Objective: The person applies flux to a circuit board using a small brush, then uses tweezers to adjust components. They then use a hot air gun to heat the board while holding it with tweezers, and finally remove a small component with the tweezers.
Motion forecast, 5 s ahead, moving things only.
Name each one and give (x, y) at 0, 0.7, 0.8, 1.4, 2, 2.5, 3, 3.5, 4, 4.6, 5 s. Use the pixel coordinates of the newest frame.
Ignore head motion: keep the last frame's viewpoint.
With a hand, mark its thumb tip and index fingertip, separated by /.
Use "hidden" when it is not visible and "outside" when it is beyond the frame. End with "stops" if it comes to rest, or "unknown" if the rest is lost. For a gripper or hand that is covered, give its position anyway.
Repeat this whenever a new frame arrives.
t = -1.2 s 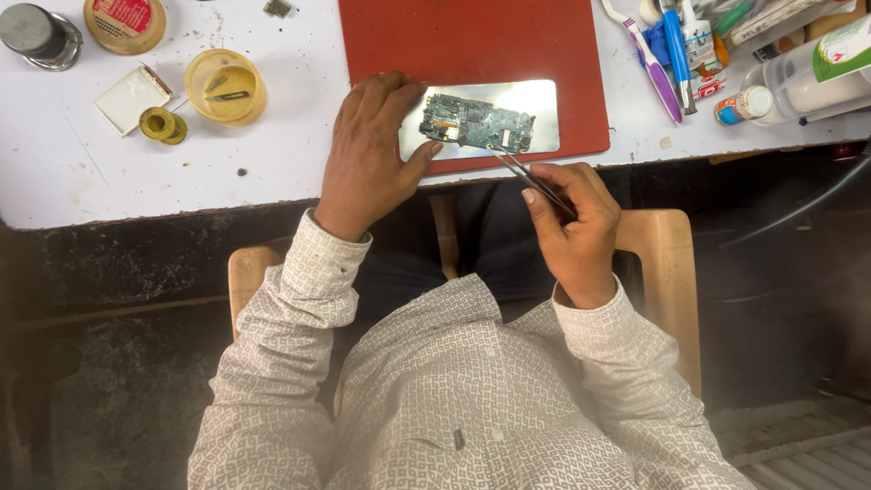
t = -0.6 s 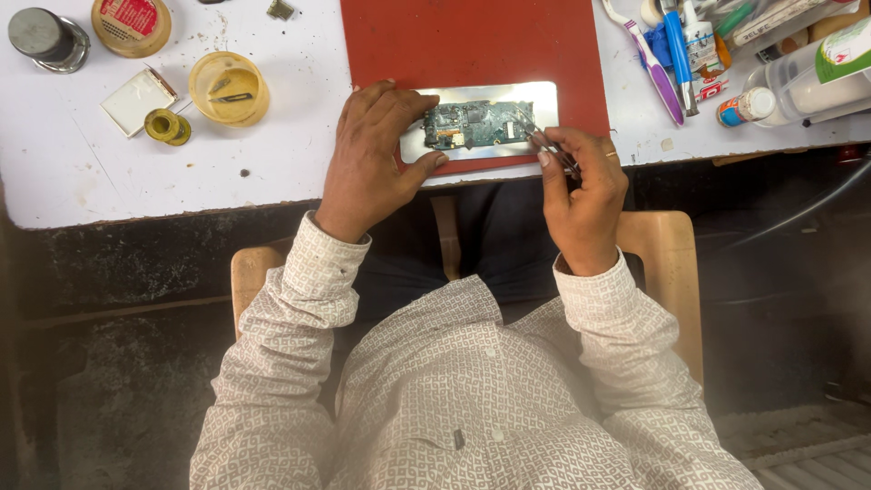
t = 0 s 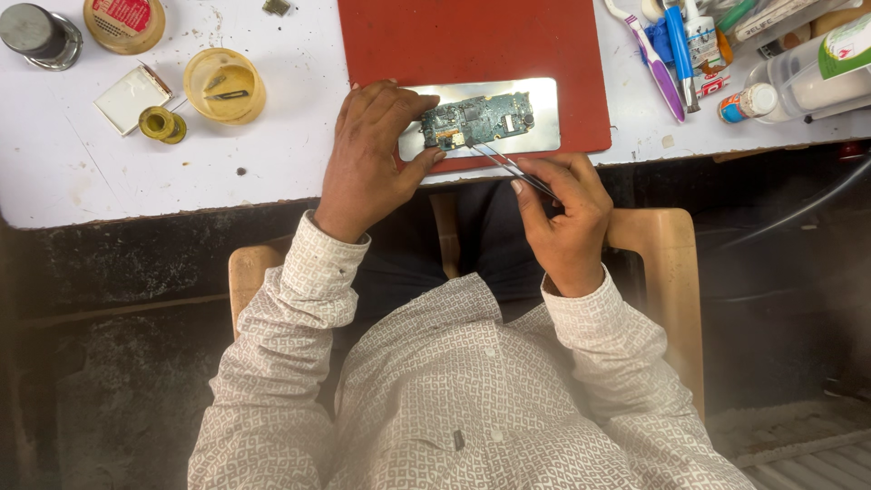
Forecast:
metal tweezers: (517, 171) (518, 173) (519, 174) (514, 175) (514, 171) (596, 103) (595, 41) (593, 26) (615, 57) (517, 160) (572, 147)
small dark square chip: hidden hidden hidden hidden hidden (546, 81) (548, 49) stops
left hand: (438, 154)/(431, 103) (447, 148)/(433, 112) (451, 150)/(436, 115) (456, 142)/(435, 102) (457, 142)/(434, 104) (441, 146)/(420, 86) (443, 150)/(430, 95) (443, 151)/(429, 105) (445, 157)/(426, 113) (444, 160)/(423, 121) (445, 159)/(422, 123)
right hand: (516, 180)/(522, 160) (513, 180)/(519, 158) (513, 181)/(521, 158) (510, 184)/(517, 165) (512, 178)/(517, 161) (599, 124)/(604, 105) (606, 46)/(605, 26) (607, 33)/(605, 11) (624, 75)/(630, 53) (523, 164)/(527, 151) (561, 145)/(570, 130)

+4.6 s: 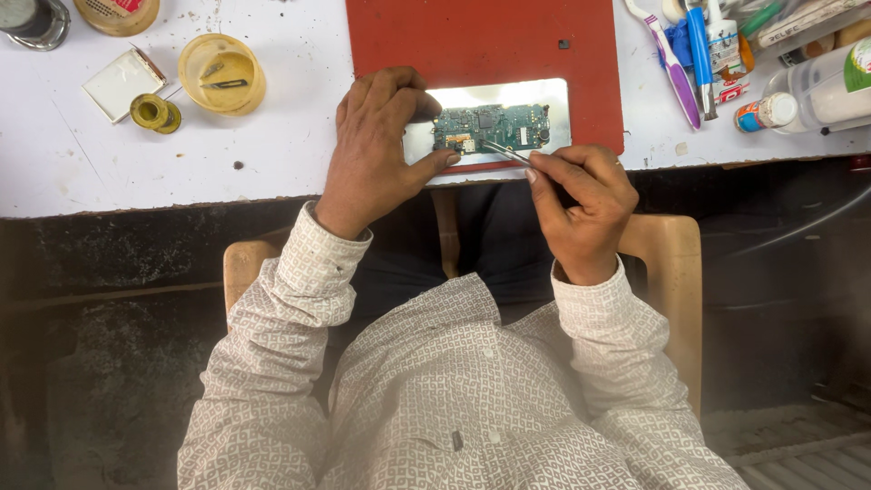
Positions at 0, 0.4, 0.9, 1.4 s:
metal tweezers: (527, 163) (584, 152) (641, 61) (632, 59)
purple and white toothbrush: (671, 64) (671, 64) (671, 64) (709, 61)
right hand: (532, 167)/(537, 154) (573, 149)/(583, 135) (636, 71)/(651, 58) (682, 77)/(687, 76)

